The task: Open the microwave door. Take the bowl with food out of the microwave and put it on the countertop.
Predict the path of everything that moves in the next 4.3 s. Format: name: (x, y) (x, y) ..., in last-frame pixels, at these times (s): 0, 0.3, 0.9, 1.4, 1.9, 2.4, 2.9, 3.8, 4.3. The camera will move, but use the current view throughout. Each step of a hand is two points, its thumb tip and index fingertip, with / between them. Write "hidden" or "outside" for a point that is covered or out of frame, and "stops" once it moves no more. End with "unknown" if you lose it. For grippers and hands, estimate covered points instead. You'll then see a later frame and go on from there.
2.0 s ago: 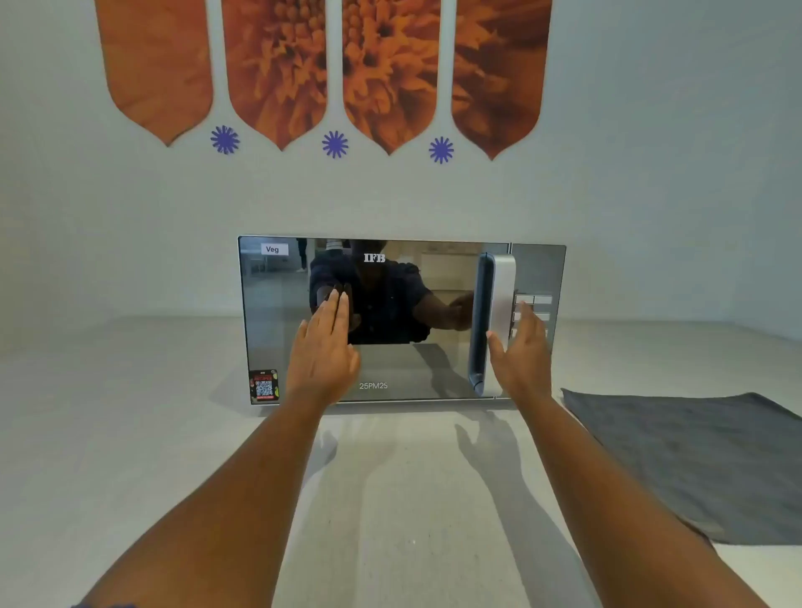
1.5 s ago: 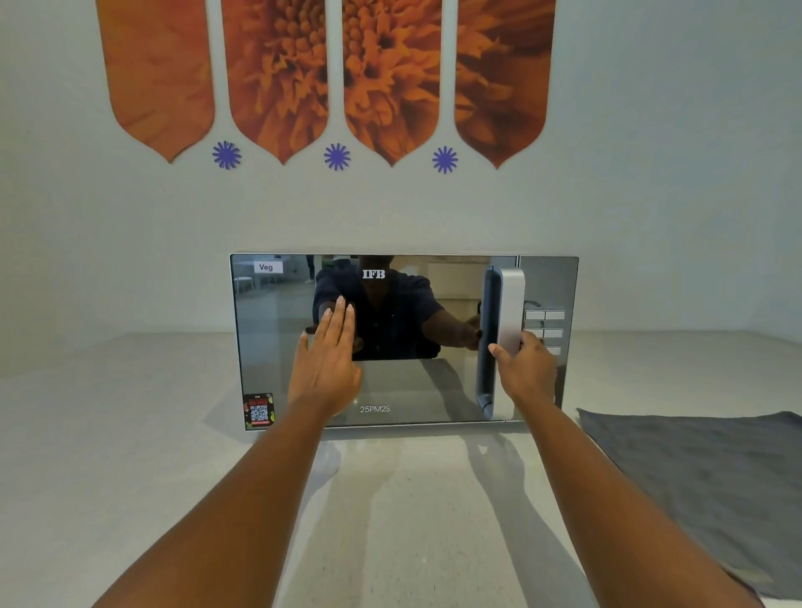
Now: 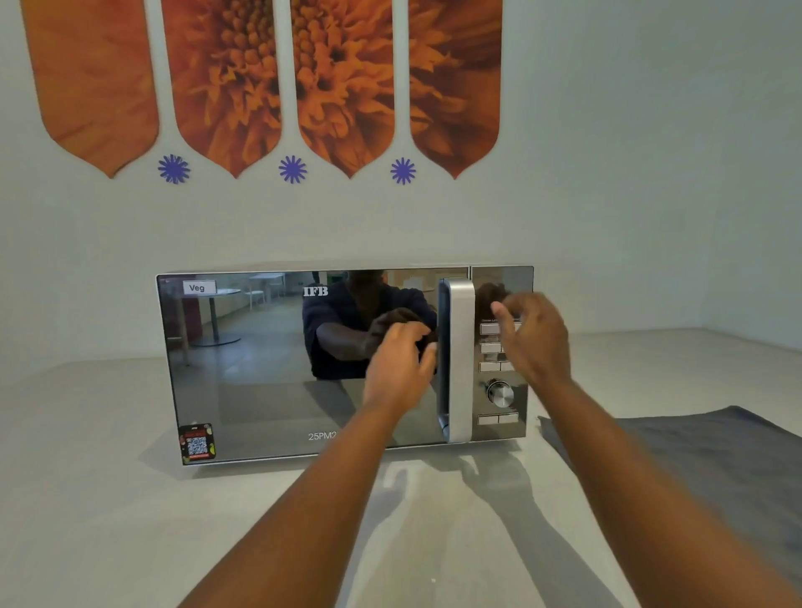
mirrored microwave door: (320, 365) (320, 365) (322, 366) (303, 397) (256, 449) (203, 496) (31, 530) (106, 410) (106, 410)
left hand: (435, 341)/(427, 323) (479, 323)/(463, 316) (477, 328)/(464, 317) (492, 373)/(485, 370) (403, 412)/(397, 449) (170, 516)/outside outside (274, 396)/(263, 352) (274, 379)/(289, 371)
right hand: (496, 304)/(505, 305) (482, 316)/(485, 252) (485, 317)/(487, 259) (487, 318)/(492, 258) (485, 312)/(495, 262) (206, 315)/(158, 279) outside (314, 361)/(308, 348) (357, 365)/(362, 350)

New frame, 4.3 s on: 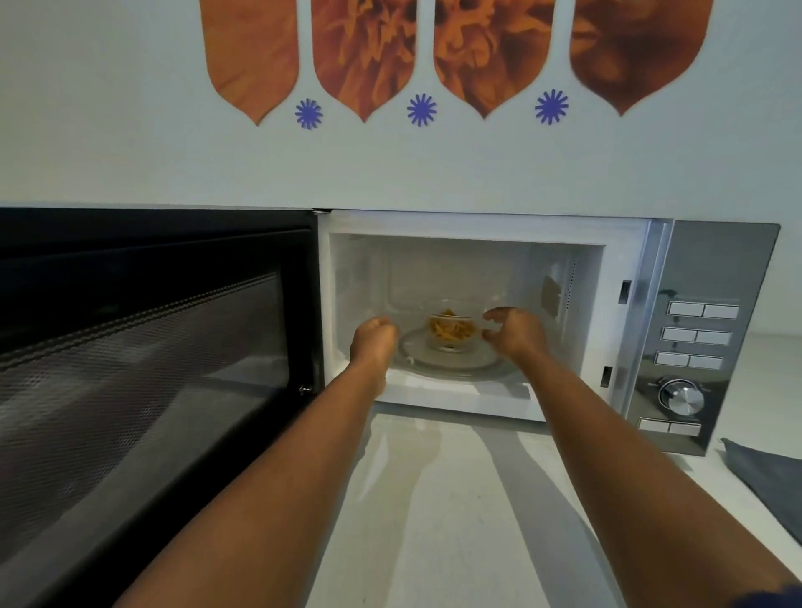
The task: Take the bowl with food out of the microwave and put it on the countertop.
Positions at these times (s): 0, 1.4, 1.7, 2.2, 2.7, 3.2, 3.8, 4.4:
glass bowl of orange snacks: (451, 328) (444, 317) (456, 316) (519, 332) (735, 366) outside outside outside
left hand: (392, 333)/(408, 327) (430, 290)/(440, 315) (430, 293)/(450, 308) (474, 301)/(512, 321) (638, 306)/(654, 321) outside outside outside
right hand: (480, 332)/(486, 315) (471, 329)/(470, 321) (481, 307)/(481, 291) (555, 297)/(542, 306) (761, 329)/(728, 332) outside outside outside

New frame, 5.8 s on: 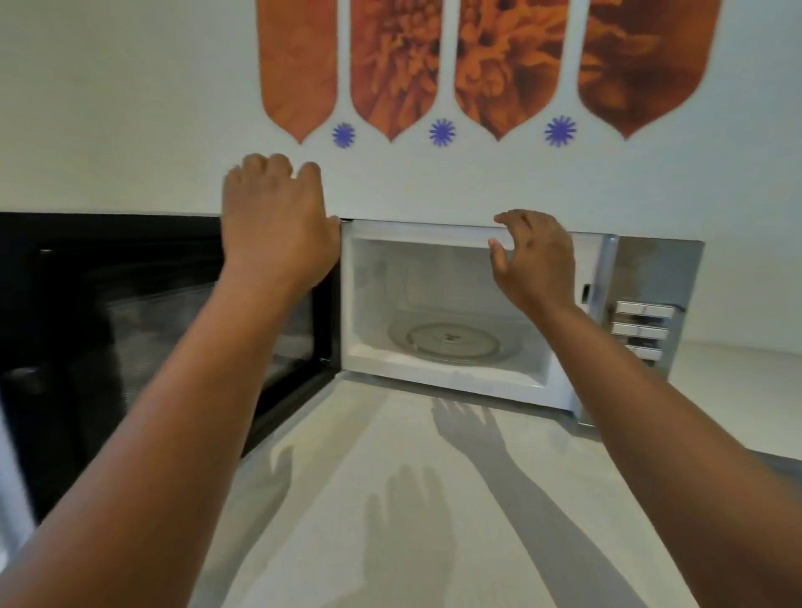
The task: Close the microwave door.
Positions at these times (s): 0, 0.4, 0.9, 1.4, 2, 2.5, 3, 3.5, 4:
mirrored microwave door: (194, 345) (211, 357) (248, 383) (381, 387) (423, 346) (432, 323) (438, 312) stops
left hand: (326, 213)/(298, 175) (183, 211)/(122, 207) (229, 210)/(201, 228) (428, 201)/(412, 224) (507, 244)/(502, 236) (513, 270)/(537, 217) (499, 291)/(511, 235) (513, 291)/(509, 238) (517, 291)/(511, 240)
right hand: (496, 238)/(499, 215) (509, 256)/(533, 228) (511, 258)/(532, 225) (521, 232)/(527, 221) (532, 212)/(521, 228) (558, 265)/(546, 229) (579, 252)/(559, 227) stops

